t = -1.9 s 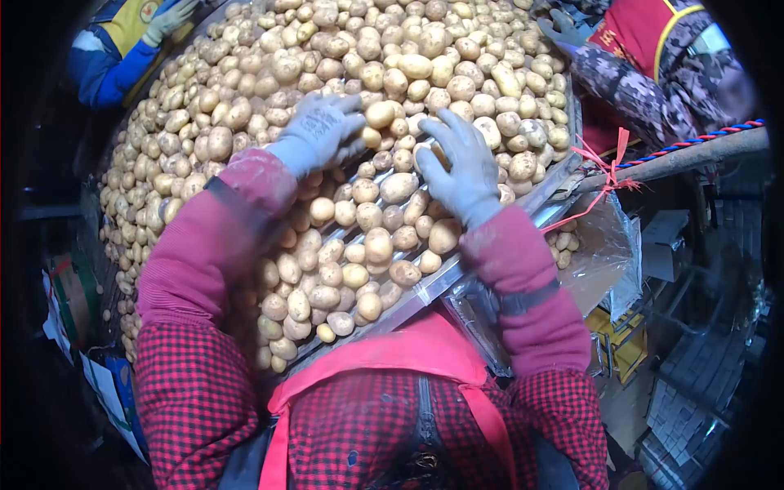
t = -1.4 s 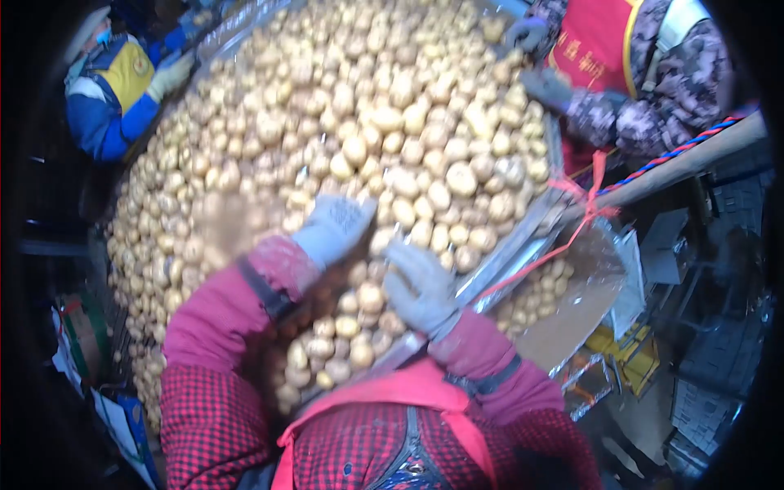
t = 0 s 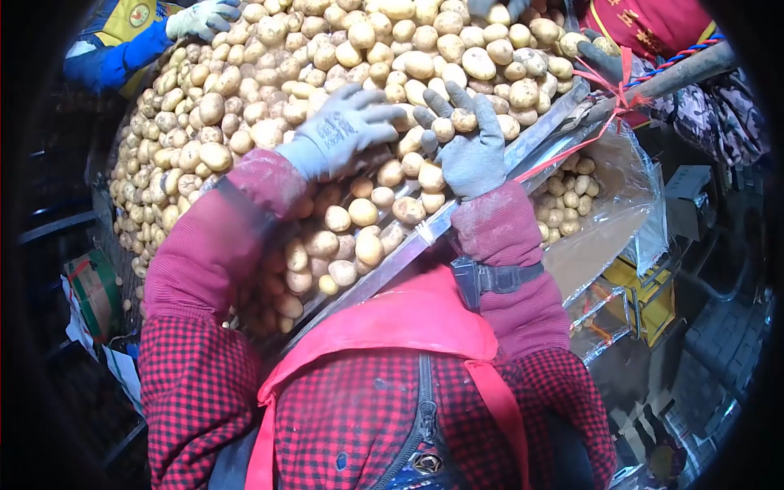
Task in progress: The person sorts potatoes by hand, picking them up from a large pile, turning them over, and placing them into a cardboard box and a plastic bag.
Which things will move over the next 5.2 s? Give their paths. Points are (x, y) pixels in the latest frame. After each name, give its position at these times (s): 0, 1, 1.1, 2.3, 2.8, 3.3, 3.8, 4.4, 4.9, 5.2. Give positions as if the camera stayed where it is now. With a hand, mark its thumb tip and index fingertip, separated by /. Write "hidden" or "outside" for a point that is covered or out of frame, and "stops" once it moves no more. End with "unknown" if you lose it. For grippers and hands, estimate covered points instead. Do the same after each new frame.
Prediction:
handful of small potatoes: (453, 125) (419, 149) (418, 139) (437, 124) (445, 122) (449, 119) (451, 120) (446, 119) stops
left hand: (384, 154)/(393, 134) (376, 125)/(372, 90) (376, 134)/(376, 82) (295, 107)/(303, 54) (386, 114)/(376, 63) (295, 92)/(284, 60) (341, 186)/(341, 137) (348, 148)/(350, 96) (377, 71)/(368, 37) (389, 28)/outside
right hand: (482, 99)/(448, 84) (418, 137)/(404, 94) (427, 128)/(410, 92) (467, 99)/(429, 77) (475, 99)/(436, 78) (485, 99)/(450, 76) (487, 98)/(450, 76) (477, 96)/(442, 79) (469, 97)/(435, 78) (466, 98)/(436, 76)

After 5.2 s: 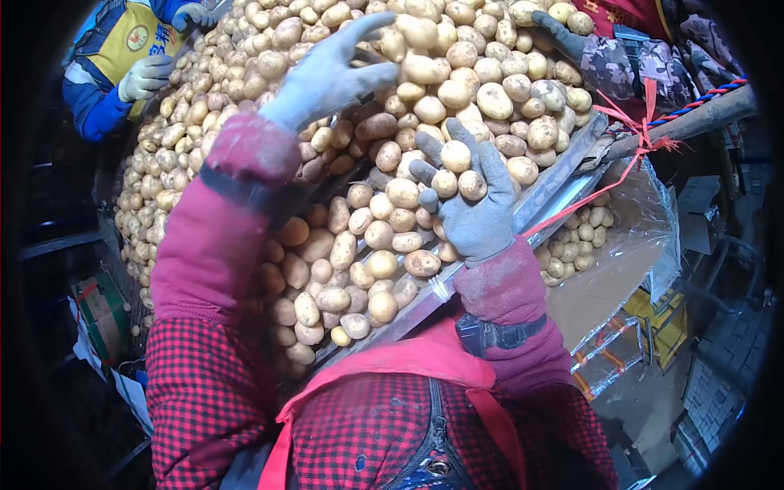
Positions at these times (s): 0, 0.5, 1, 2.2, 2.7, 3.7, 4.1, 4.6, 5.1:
handful of small potatoes: (457, 173) (457, 174) (458, 174) (356, 186) (371, 182) (360, 187) (361, 186) (368, 191) (365, 183)
left hand: (396, 68)/(392, 24) (304, 133)/(314, 110) (369, 103)/(376, 75) (331, 195)/(333, 167) (300, 135)/(295, 89) (338, 67)/(322, 25) (344, 11)/outside (251, 37)/(239, 47) (269, 52)/(251, 55)
right hand: (484, 150)/(450, 123) (483, 150)/(450, 123) (471, 157)/(450, 123) (334, 230)/(338, 142) (355, 207)/(351, 133) (354, 181)/(340, 147) (348, 189)/(339, 158) (353, 194)/(343, 163) (376, 151)/(342, 153)

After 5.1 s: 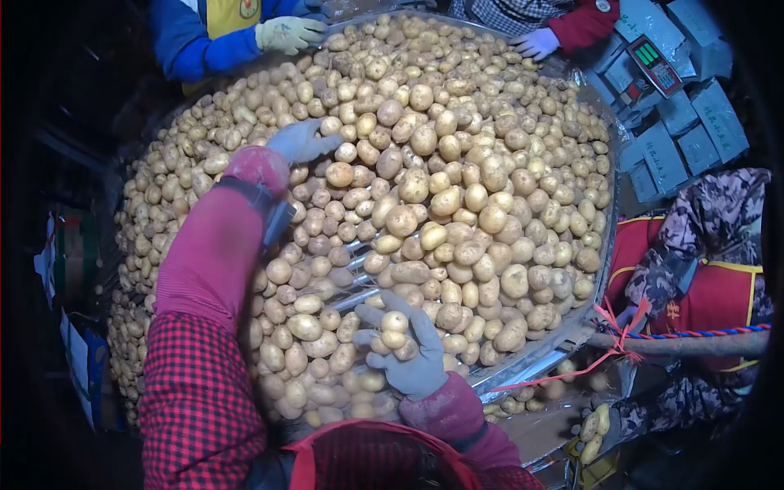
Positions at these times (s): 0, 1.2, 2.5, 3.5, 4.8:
handful of small potatoes: (394, 334) (418, 288) (502, 420) outside (597, 476)
small yellow potato: (330, 126) (337, 151) hidden hidden hidden
left hand: (343, 139)/(322, 124) (349, 168)/(339, 129) (340, 250)/(346, 219) (339, 232)/(346, 200) (333, 216)/(341, 186)
right hand: (415, 317)/(381, 295) (402, 292)/(411, 243) (548, 415)/(532, 382) outside (602, 489)/(602, 476)

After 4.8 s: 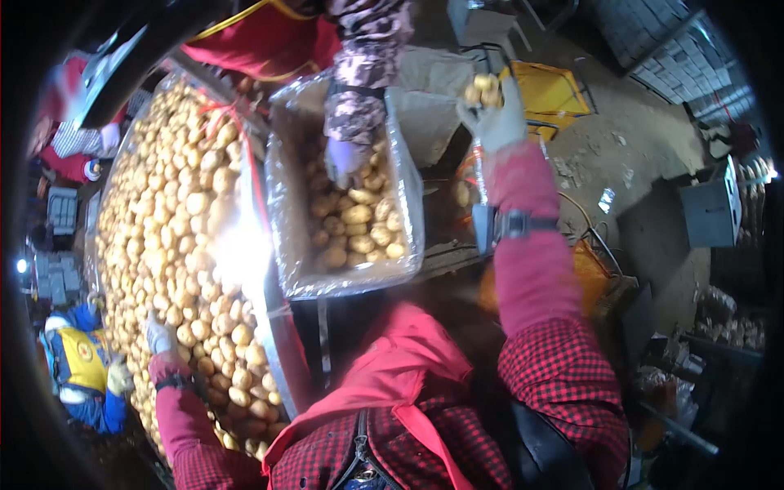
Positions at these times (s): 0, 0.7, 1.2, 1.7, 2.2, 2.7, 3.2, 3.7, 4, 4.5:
small yellow potato: hidden (152, 336) (266, 297) (518, 266) hidden hidden hidden hidden hidden hidden
left hand: (168, 317)/(154, 306) (135, 335)/(142, 319) (236, 318)/(211, 276) (256, 298)/(249, 273) (256, 299)/(249, 274) (225, 348)/(209, 326) (188, 358)/(163, 328) (153, 270)/(136, 257) (127, 301)/(119, 299) (153, 318)/(147, 316)
right hand: (509, 81)/(488, 84) (299, 215)/(275, 211) (253, 277)/(239, 278) (528, 250)/(517, 243) (577, 273)/(577, 268) (308, 218)/(301, 196) (182, 314)/(187, 313) (152, 293)/(157, 297) (161, 286)/(163, 294) (170, 300)/(160, 293)

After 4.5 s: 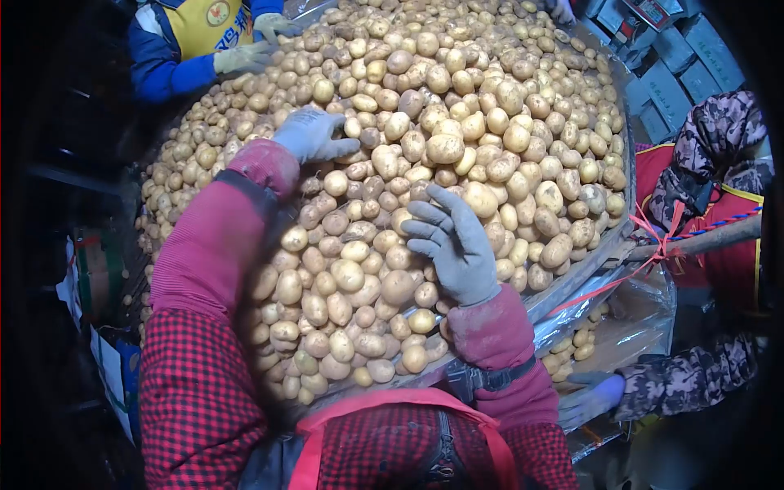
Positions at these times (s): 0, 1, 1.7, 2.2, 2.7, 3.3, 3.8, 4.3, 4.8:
left hand: (356, 150)/(344, 126) (451, 160)/(439, 105) (440, 97)/(434, 48) (367, 192)/(381, 149) (361, 167)/(369, 106) (370, 163)/(360, 113) (383, 155)/(374, 108) (422, 106)/(402, 73) (401, 120)/(402, 87)
right hand: (439, 226)/(430, 190) (463, 222)/(459, 183) (483, 210)/(463, 181) (465, 219)/(461, 181) (478, 213)/(460, 182) (456, 218)/(454, 180) (455, 227)/(449, 182) (459, 212)/(445, 183) (447, 233)/(448, 182)

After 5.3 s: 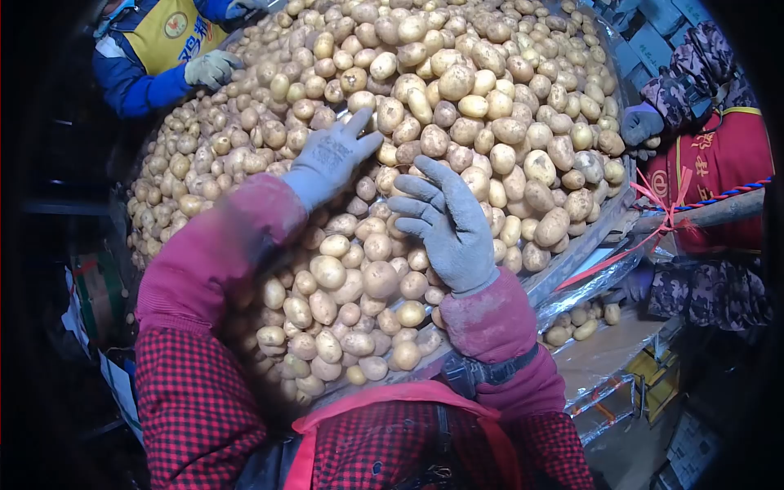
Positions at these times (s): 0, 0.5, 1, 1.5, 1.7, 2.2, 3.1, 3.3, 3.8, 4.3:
left hand: (355, 160)/(378, 136) (343, 85)/(352, 65) (357, 155)/(370, 123) (360, 156)/(374, 139) (359, 157)/(366, 143) (358, 160)/(370, 145) (357, 175)/(357, 146) (362, 198)/(349, 175) (371, 202)/(365, 182) (378, 203)/(366, 184)
right hand: (434, 199)/(420, 163) (430, 215)/(422, 161) (432, 214)/(423, 160) (432, 214)/(424, 161) (442, 193)/(426, 162) (437, 197)/(427, 162) (435, 198)/(432, 155) (440, 192)/(431, 154) (431, 202)/(431, 158) (432, 206)/(436, 160)

